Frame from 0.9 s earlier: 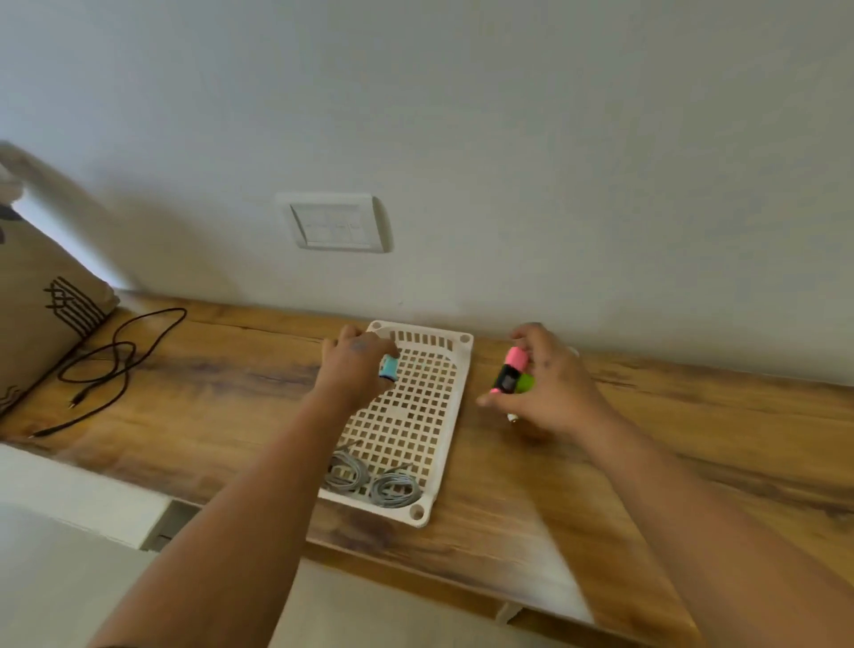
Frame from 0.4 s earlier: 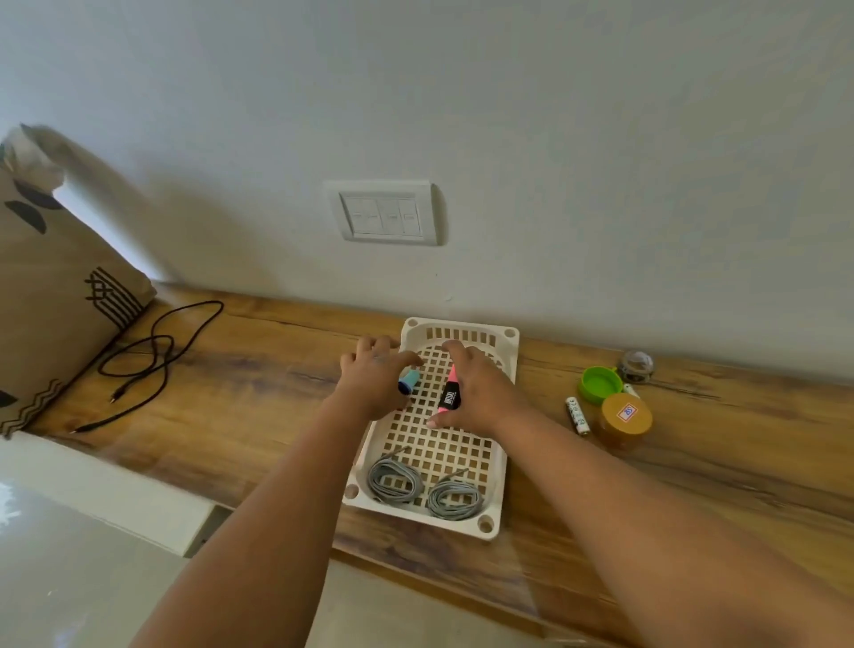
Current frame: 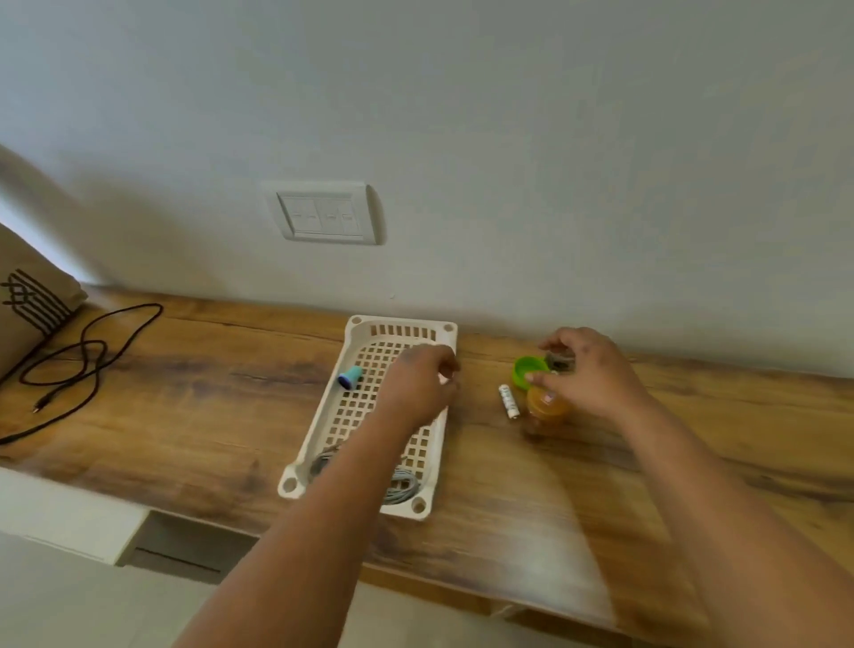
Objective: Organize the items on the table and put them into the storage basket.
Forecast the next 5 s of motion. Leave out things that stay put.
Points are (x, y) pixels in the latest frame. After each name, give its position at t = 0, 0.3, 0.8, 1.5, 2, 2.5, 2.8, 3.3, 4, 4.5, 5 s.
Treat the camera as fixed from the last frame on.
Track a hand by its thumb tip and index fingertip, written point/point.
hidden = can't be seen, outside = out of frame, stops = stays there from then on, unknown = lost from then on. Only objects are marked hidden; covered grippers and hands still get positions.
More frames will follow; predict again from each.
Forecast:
white battery: (508, 401) (508, 398) (372, 393) (347, 414) stops
small jar with orange lid: (547, 405) (548, 402) (498, 385) (395, 430) stops
green plastic cap: (530, 371) (530, 371) (530, 371) (530, 371) (530, 371) (530, 371) (544, 354) (375, 335) (387, 355) stops
white battery: (557, 383) (557, 383) (557, 383) (557, 383) (557, 383) (557, 384) (559, 393) (448, 353) (439, 369) stops
small clear tape roll: (560, 361) (560, 361) (560, 361) (560, 361) (560, 361) (560, 361) (560, 361) (560, 361) (509, 362) (468, 364) (426, 397)
left hand: (456, 378)/(458, 362) (521, 416)/(504, 380) (378, 416)/(379, 367) (346, 418)/(334, 374) (338, 404)/(340, 371) (541, 376)/(533, 371) (539, 361)/(530, 359) (373, 350)/(373, 341) (411, 359)/(405, 344) (360, 389)/(361, 377) (320, 423)/(322, 403)
right hand: (528, 381)/(539, 349) (534, 427)/(536, 378) (475, 408)/(489, 362) (407, 415)/(432, 390) (424, 462)/(434, 441) (556, 399)/(563, 391) (561, 402)/(563, 366) (445, 361)/(436, 337) (512, 325)/(520, 313) (450, 383)/(454, 336) (418, 416)/(424, 384)

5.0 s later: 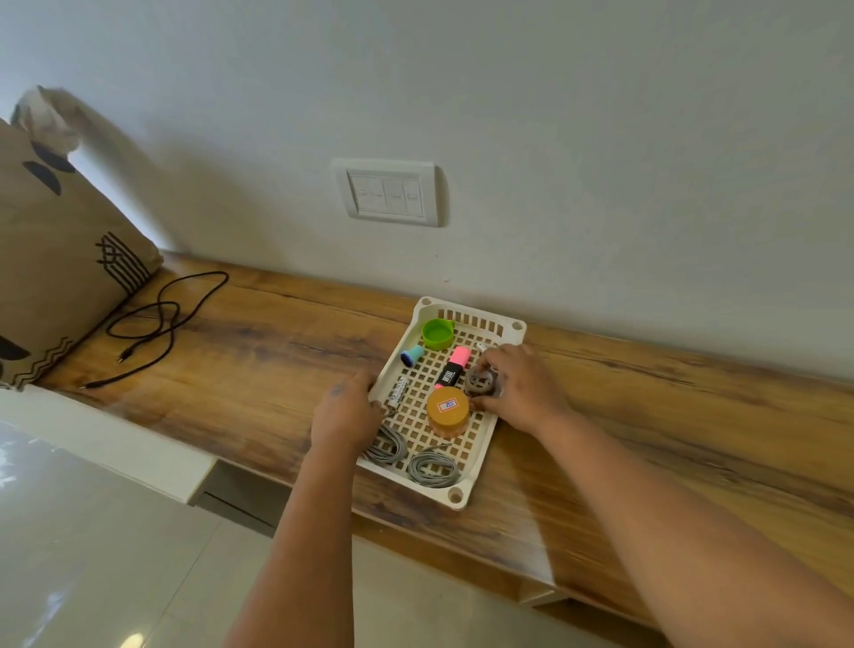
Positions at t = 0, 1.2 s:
small clear tape roll: (480, 381) (498, 384)
right hand: (470, 399)/(478, 368) (511, 406)/(525, 377)

